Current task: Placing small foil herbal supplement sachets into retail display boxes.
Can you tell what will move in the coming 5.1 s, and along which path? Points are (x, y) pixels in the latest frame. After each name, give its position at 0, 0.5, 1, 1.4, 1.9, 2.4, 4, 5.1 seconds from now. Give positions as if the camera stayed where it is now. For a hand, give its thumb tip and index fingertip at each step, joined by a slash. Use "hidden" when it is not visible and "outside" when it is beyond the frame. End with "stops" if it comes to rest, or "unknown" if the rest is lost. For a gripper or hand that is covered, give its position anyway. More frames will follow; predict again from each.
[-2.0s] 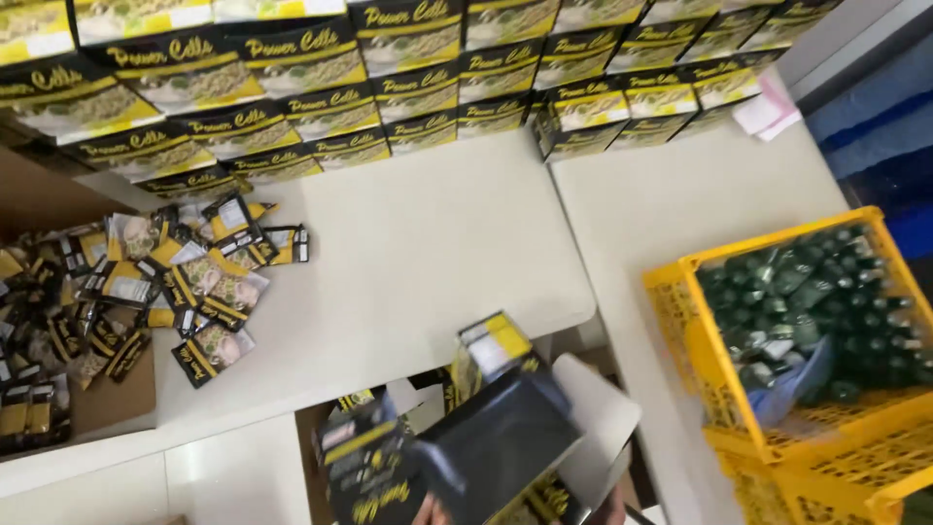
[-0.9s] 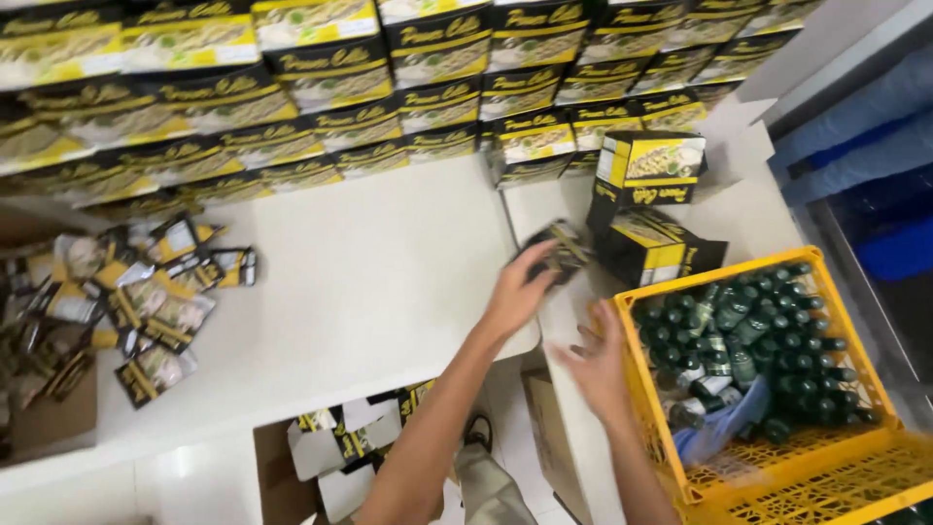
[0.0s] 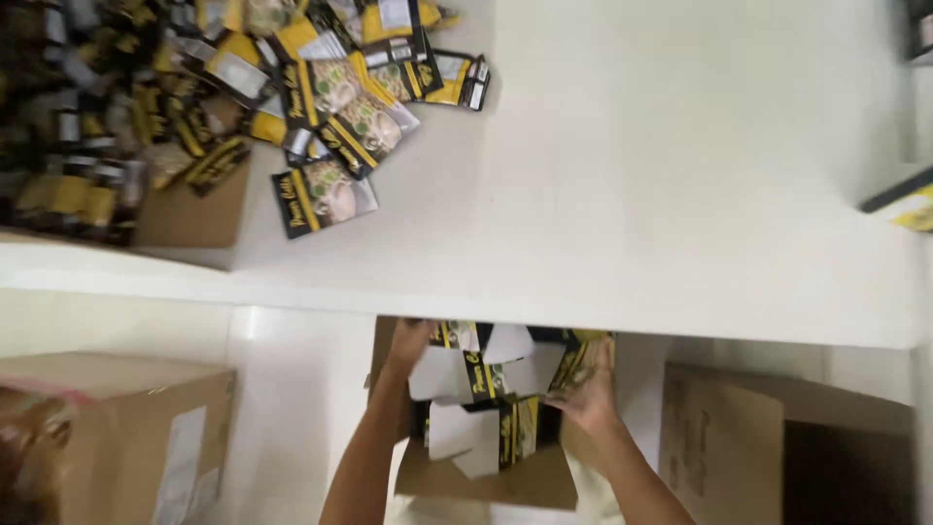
black and yellow display box: (455, 365) (463, 347) outside hidden hidden hidden hidden hidden
black and yellow display box: (579, 367) (527, 357) outside outside outside outside stops
black and yellow display box: hidden hidden hidden hidden hidden hidden (672, 328) (867, 37)
small open cardboard carton: (488, 408) (488, 408) (488, 408) (488, 408) (488, 408) (488, 408) (488, 408) (552, 346)
left hand: (439, 316)/(427, 298) (469, 339)/(447, 311) (699, 445)/(752, 403) unknown
right hand: (596, 340)/(581, 353) (550, 356)/(531, 350) outside unknown

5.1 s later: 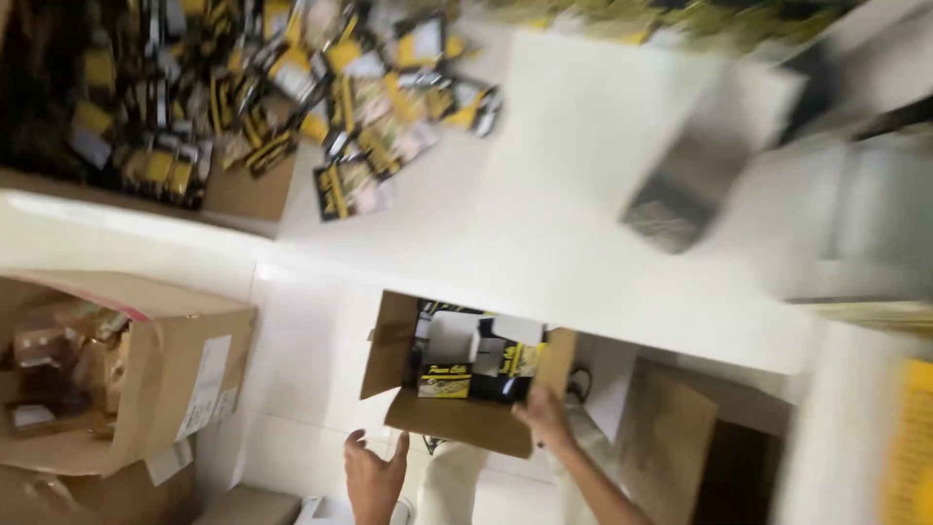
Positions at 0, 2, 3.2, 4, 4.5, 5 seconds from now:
black and yellow display box: hidden (724, 445) (737, 137) stops
black and yellow display box: hidden outside (807, 150) outside stops
small open cardboard carton: (469, 367) (222, 319) stops
foil supplement sachet: hidden hidden hidden outside (460, 80) (443, 70)
foil supplement sachet: hidden hidden hidden hidden (402, 27) (416, 170)
left hand: (402, 433)/(365, 429) (401, 431)/(395, 402) (530, 233)/(525, 170) (396, 104)/(364, 28) (372, 65)/(382, 19) (407, 221)/(422, 180)
right hand: (511, 407)/(526, 403) outside/(881, 454) (787, 420)/(793, 333) (452, 83)/(463, 30) (527, 135)/(503, 138) (555, 119)/(587, 83)

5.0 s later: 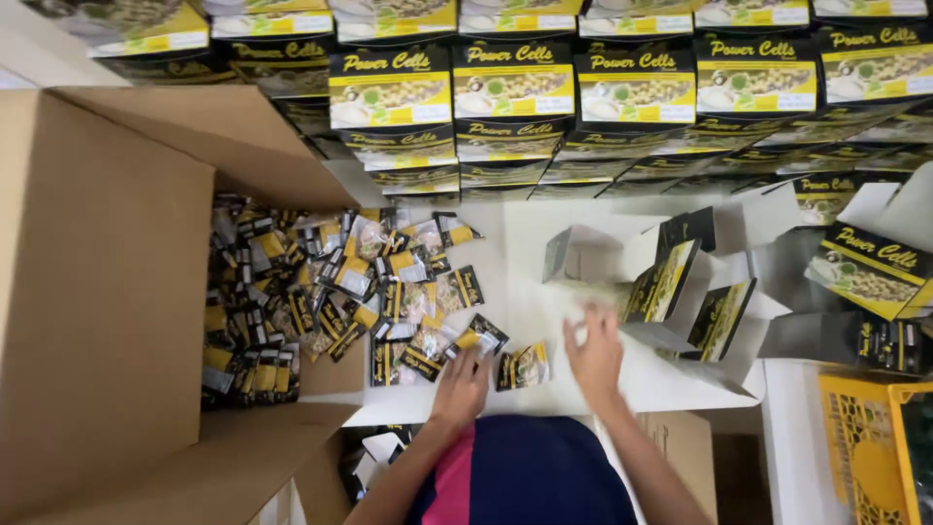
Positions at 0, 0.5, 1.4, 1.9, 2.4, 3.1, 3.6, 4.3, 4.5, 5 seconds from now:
black and yellow display box: (590, 255) (590, 255) (590, 255) (590, 255) (590, 255) (608, 240) (612, 238) (566, 250) stops
foil supplement sachet: (522, 366) (522, 366) (548, 346) (566, 358) (569, 347) (645, 235) hidden hidden hidden hidden
foil supplement sachet: (481, 340) (480, 336) (485, 328) (491, 343) (497, 336) (557, 254) hidden hidden hidden hidden
foil supplement sachet: (458, 289) (458, 289) (458, 289) (458, 289) (458, 289) (458, 289) (458, 289) (458, 289) (453, 282) (525, 340)
foil supplement sachet: hidden hidden hidden hidden hidden (445, 325) (445, 325) (420, 330) (415, 331) (481, 336)
left hand: (482, 372)/(486, 345) (501, 370)/(491, 330) (503, 354)/(487, 322) (496, 354)/(474, 318) (519, 371)/(508, 326) (574, 281)/(576, 265) (561, 295)/(567, 258) (445, 284)/(418, 263) (441, 310)/(411, 291) (499, 364)/(494, 326)
right hand: (562, 320)/(575, 299) (547, 301)/(549, 286) (521, 364)/(535, 325) (537, 366)/(562, 329) (544, 363)/(560, 322) (625, 256)/(619, 232) (588, 296)/(575, 263) (529, 325)/(537, 307) (444, 318)/(445, 290) (521, 358)/(530, 323)

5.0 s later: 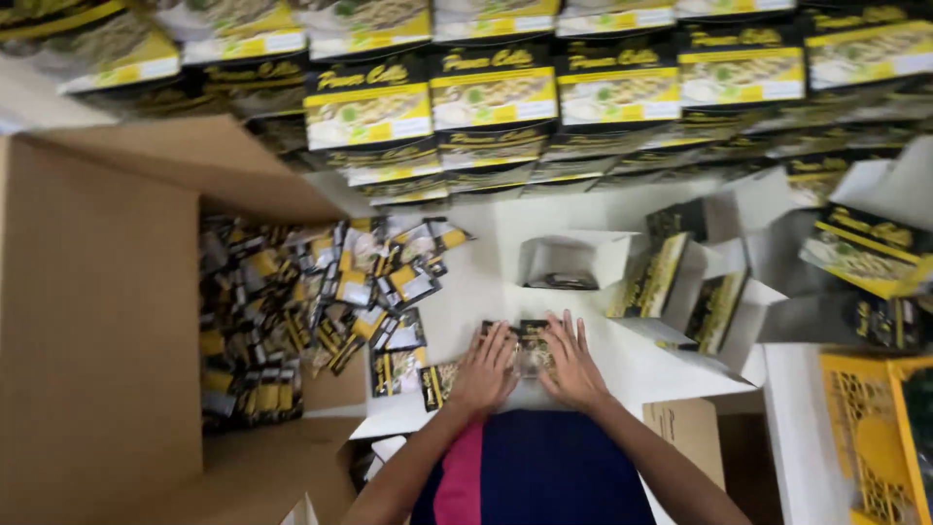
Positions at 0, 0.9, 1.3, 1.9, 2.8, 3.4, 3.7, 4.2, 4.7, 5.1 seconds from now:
black and yellow display box: (566, 262) (606, 257) (596, 258) (594, 264) (594, 264) (594, 264) (588, 257) (574, 269) (575, 259) (571, 255)
foil supplement sachet: (539, 344) (656, 254) (578, 256) hidden hidden hidden hidden hidden hidden hidden
foil supplement sachet: (496, 344) (595, 259) (566, 266) hidden hidden hidden hidden hidden hidden hidden
foil supplement sachet: (440, 384) (440, 384) (440, 384) (485, 372) (549, 355) (625, 297) (578, 252) hidden hidden hidden
foil supplement sachet: (397, 372) (397, 372) (397, 372) (397, 372) (509, 358) (563, 329) (556, 253) hidden hidden hidden
left hand: (516, 371)/(507, 333) (602, 292)/(612, 261) (578, 300)/(570, 273) (487, 344)/(489, 322) (539, 403)/(525, 339) (551, 361)/(564, 330) (581, 275)/(577, 260) (546, 306)/(544, 302) (525, 270)/(562, 263) (518, 262)/(548, 279)
right hand: (536, 363)/(543, 328) (690, 273)/(689, 245) (598, 274)/(589, 270) (564, 311)/(553, 297) (548, 377)/(555, 334) (659, 314)/(654, 286) (614, 267)/(597, 245) (571, 269)/(569, 267) (544, 264)/(551, 265) (547, 252)/(556, 255)

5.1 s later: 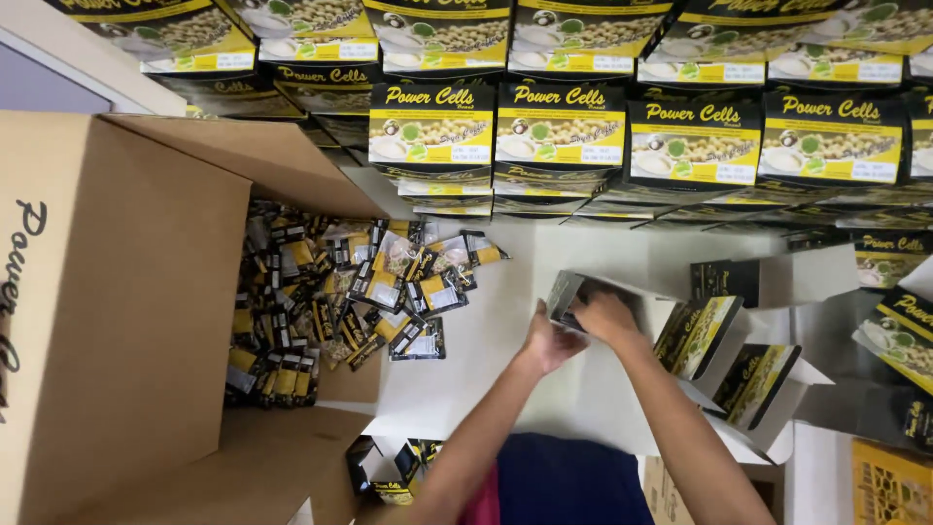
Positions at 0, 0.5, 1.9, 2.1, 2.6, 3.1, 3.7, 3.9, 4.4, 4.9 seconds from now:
black and yellow display box: (595, 306) (603, 320) (603, 320) (603, 320) (603, 320) (603, 320) (603, 320) (609, 317) (610, 321) (621, 329)
foil supplement sachet: (484, 249) (493, 259) (577, 403) (578, 399) (579, 411) (581, 440) (671, 439) (723, 368) (648, 345) hidden
foil supplement sachet: (418, 338) (418, 338) (419, 349) (428, 353) (511, 415) (496, 397) (618, 432) (622, 322) hidden hidden
left hand: (540, 302)/(567, 323) (504, 277)/(500, 258) (448, 365)/(440, 343) (443, 370)/(439, 347) (520, 441)/(499, 397) (498, 431)/(504, 399) (641, 427)/(627, 396) (653, 340)/(630, 310) (638, 355)/(623, 322) (623, 367)/(612, 328)
right hand: (570, 298)/(579, 302) (556, 380)/(560, 362) (583, 388)/(588, 384) (588, 398)/(610, 383) (554, 423)/(575, 386) (568, 446)/(594, 403) (648, 448)/(652, 433) (735, 401)/(746, 410) (682, 363)/(683, 350) (657, 348)/(652, 329)

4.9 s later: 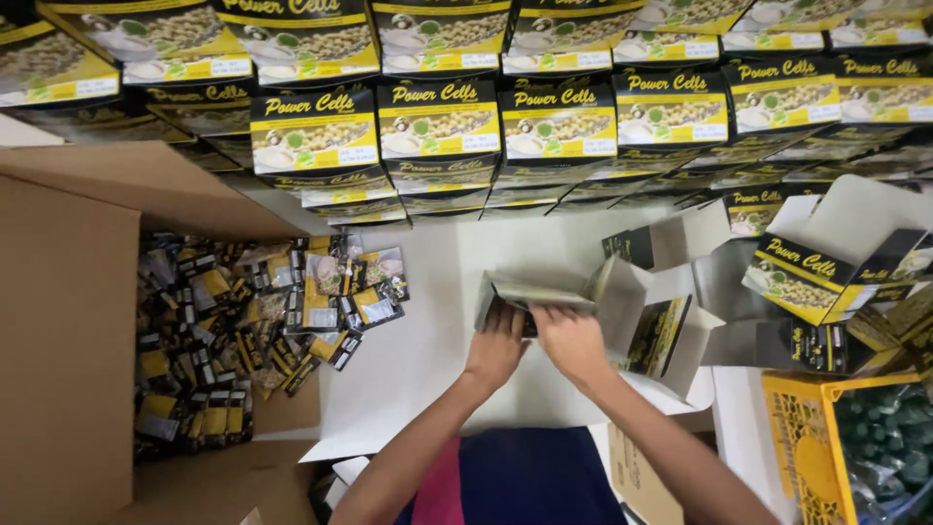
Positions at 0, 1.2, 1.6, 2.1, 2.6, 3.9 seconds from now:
black and yellow display box: (528, 306) (528, 268) (512, 283) (514, 297) (514, 297) (533, 305)
foil supplement sachet: (372, 308) (372, 308) (390, 300) (401, 376) (430, 403) (524, 305)
foil supplement sachet: (382, 271) (382, 271) (382, 271) (401, 289) (484, 406) (601, 327)
left hand: (529, 341)/(514, 306) (477, 275)/(527, 265) (411, 301)/(399, 274) (384, 397)/(379, 385) (445, 426)/(426, 383) (578, 344)/(535, 296)
right hand: (544, 316)/(536, 299) (499, 275)/(503, 267) (486, 298)/(496, 274) (394, 330)/(389, 299) (461, 412)/(474, 372) (630, 358)/(634, 341)

